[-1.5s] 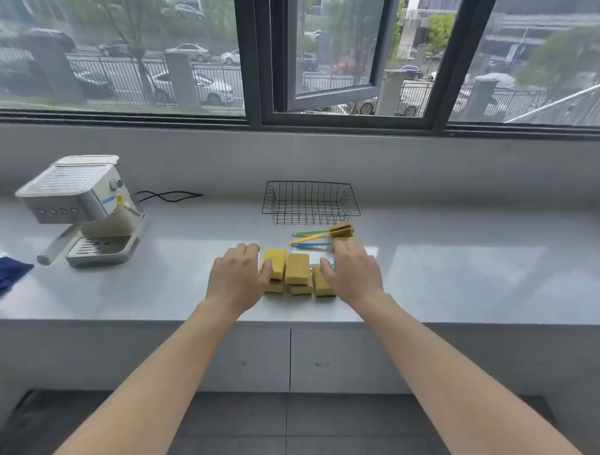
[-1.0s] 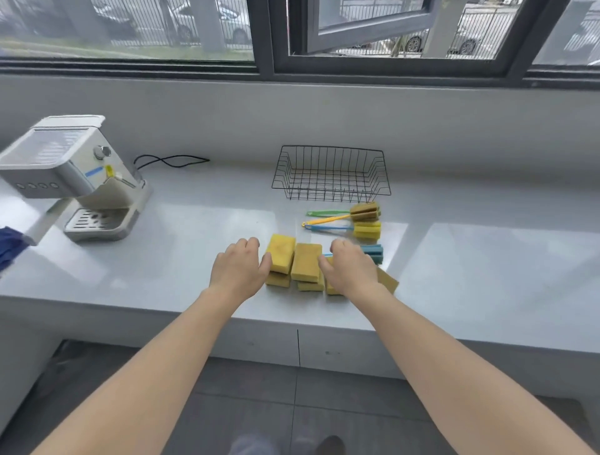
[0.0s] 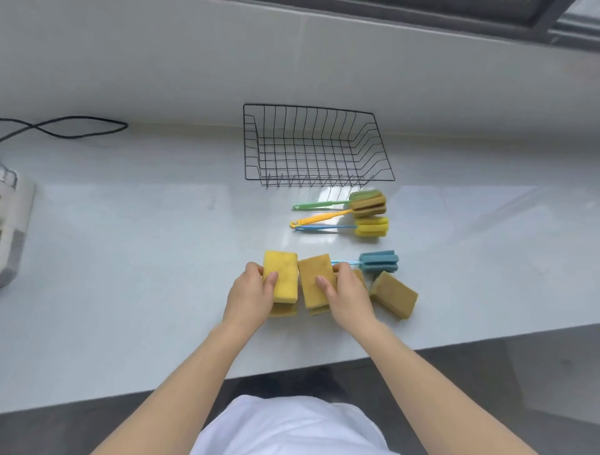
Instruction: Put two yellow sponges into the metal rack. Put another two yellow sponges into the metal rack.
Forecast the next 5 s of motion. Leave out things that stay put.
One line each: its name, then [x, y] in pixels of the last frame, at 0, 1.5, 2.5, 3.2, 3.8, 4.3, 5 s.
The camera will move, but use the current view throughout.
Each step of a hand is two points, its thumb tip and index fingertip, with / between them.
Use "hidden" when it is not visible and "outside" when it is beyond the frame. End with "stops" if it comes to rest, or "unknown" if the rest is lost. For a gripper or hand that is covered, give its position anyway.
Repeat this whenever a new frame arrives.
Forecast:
bright yellow sponge: [280, 276] [291, 139] [271, 140] stops
dark yellow sponge: [317, 280] [329, 138] [296, 141] [292, 138] stops
yellow sponge: [283, 309] [283, 309] [283, 309] [283, 309] [278, 288] [272, 284] [320, 160]
stained yellow sponge: [320, 310] [320, 310] [320, 310] [320, 310] [317, 287] [308, 283] [370, 196]
left hand: [272, 271]/[263, 277] [287, 135]/[276, 133] [271, 160]/[248, 138] [276, 241]/[254, 218] [280, 286]/[261, 284] [271, 281]/[256, 281] [319, 152]/[308, 156]
right hand: [318, 273]/[329, 274] [332, 131]/[337, 136] [299, 134]/[307, 140] [332, 205]/[337, 204] [314, 282]/[333, 278] [308, 279]/[322, 275] [379, 186]/[385, 186]

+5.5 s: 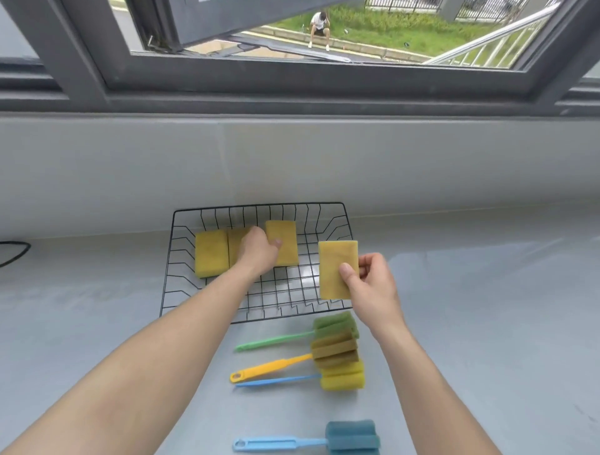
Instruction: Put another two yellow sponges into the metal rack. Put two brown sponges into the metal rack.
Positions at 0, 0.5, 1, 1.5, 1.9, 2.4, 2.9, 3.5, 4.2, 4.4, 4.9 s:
stained yellow sponge: [338, 269] [303, 237] [296, 240] [302, 239] stops
yellow-brown sponge: outside outside outside outside outside outside outside outside [230, 418] [216, 364] [209, 246]
brown sponge: outside outside outside outside outside outside outside outside [331, 453] [319, 397] [284, 280]
left hand: [277, 238]/[262, 239] [269, 244]/[258, 236] [276, 248]/[260, 227] [277, 252]/[261, 224] [269, 303]/[251, 267] outside outside outside [220, 418]/[207, 427] [205, 365]/[195, 373] [199, 245]/[188, 251]
right hand: [345, 263]/[353, 264] [313, 234]/[321, 233] [295, 254]/[303, 238] [289, 258]/[297, 230] [295, 285]/[310, 255] outside/[366, 428] outside outside [336, 445]/[350, 454] [326, 389]/[338, 398] [292, 268]/[300, 276]

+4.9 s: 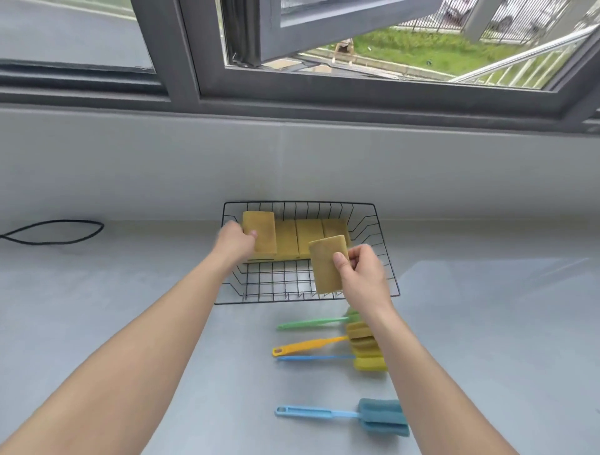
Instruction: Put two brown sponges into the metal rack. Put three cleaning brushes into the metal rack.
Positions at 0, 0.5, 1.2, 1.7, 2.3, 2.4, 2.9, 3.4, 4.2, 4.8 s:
brown sponge: [329, 264] [297, 228] [279, 229] stops
teal sponge brush with light blue handle: [367, 415] [367, 415] [367, 415] [367, 415] [367, 415] [367, 415] [367, 415] [372, 407] [333, 392] [330, 310]
brown sponge brush with orange handle: [353, 338] [353, 338] [353, 338] [353, 338] [353, 338] [353, 338] [353, 338] [353, 338] [356, 336] [367, 270]
left hand: [253, 230]/[241, 235] [245, 226]/[234, 226] [251, 231]/[236, 223] [258, 242]/[243, 214] [258, 250]/[242, 220] [264, 265]/[248, 235] [342, 393]/[326, 359] [386, 426]/[378, 397] [341, 387]/[341, 381] [341, 302]/[341, 298]
right hand: [338, 253]/[344, 260] [307, 216]/[310, 224] [287, 218]/[294, 221] [277, 248]/[289, 222] [283, 253]/[295, 225] [296, 266]/[309, 240] [386, 364]/[397, 342] [402, 362]/[410, 339] [368, 336]/[369, 328] [383, 266]/[387, 264]

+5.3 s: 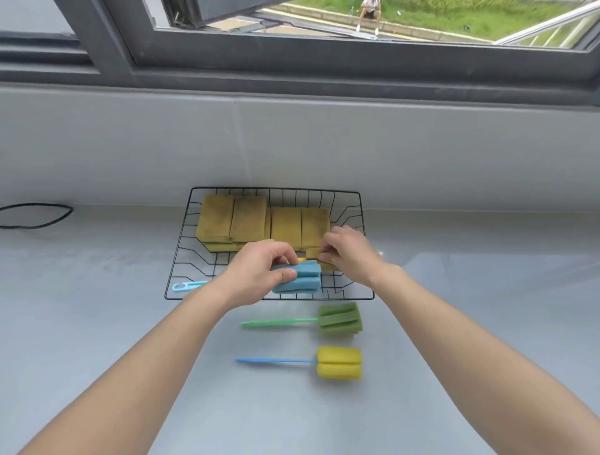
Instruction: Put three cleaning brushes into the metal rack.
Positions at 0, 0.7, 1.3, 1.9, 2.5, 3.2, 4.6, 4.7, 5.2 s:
teal sponge brush with light blue handle: [283, 279] [320, 273] [324, 285] stops
brown sponge brush with orange handle: [313, 258] [334, 249] [268, 260] stops
yellow sponge brush with blue handle: [324, 362] [324, 362] [324, 362] [324, 362] [324, 362] [297, 372] [291, 294] [295, 284] [327, 277]
green sponge brush: [326, 319] [326, 319] [326, 319] [326, 319] [326, 319] [327, 316] [322, 261] [322, 256] [325, 252]
left hand: [294, 272]/[295, 266] [326, 275]/[327, 267] [322, 272]/[317, 249] [322, 269]/[314, 251] [337, 389]/[336, 349] [306, 378]/[314, 358] [300, 294]/[307, 273] [303, 282]/[308, 260] [333, 280]/[333, 257]
right hand: [321, 256]/[326, 254] [327, 250]/[330, 250] [334, 279]/[339, 252] [338, 278]/[341, 253] [350, 328]/[350, 311] [344, 335]/[346, 314] [341, 251]/[341, 253] [340, 248]/[340, 251] [338, 247]/[339, 246]

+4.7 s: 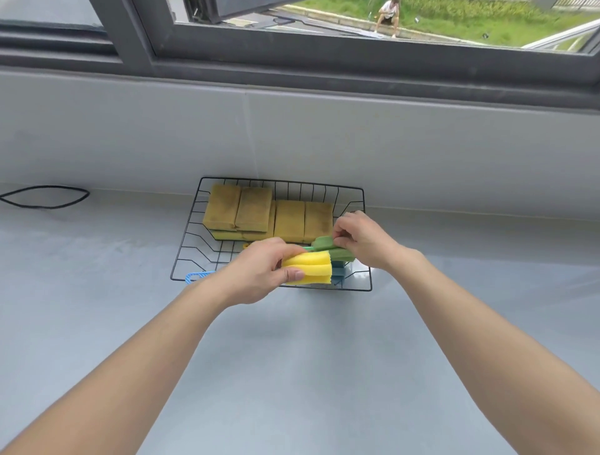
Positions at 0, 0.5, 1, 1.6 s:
yellow sponge brush with blue handle: [293, 269] [326, 267] stops
left hand: [301, 268]/[307, 248] [332, 270]/[333, 249] [332, 262]/[324, 231] [335, 261]/[328, 237]
right hand: [339, 240]/[339, 242] [338, 239]/[339, 238] [338, 264]/[336, 233] [340, 269]/[337, 244]

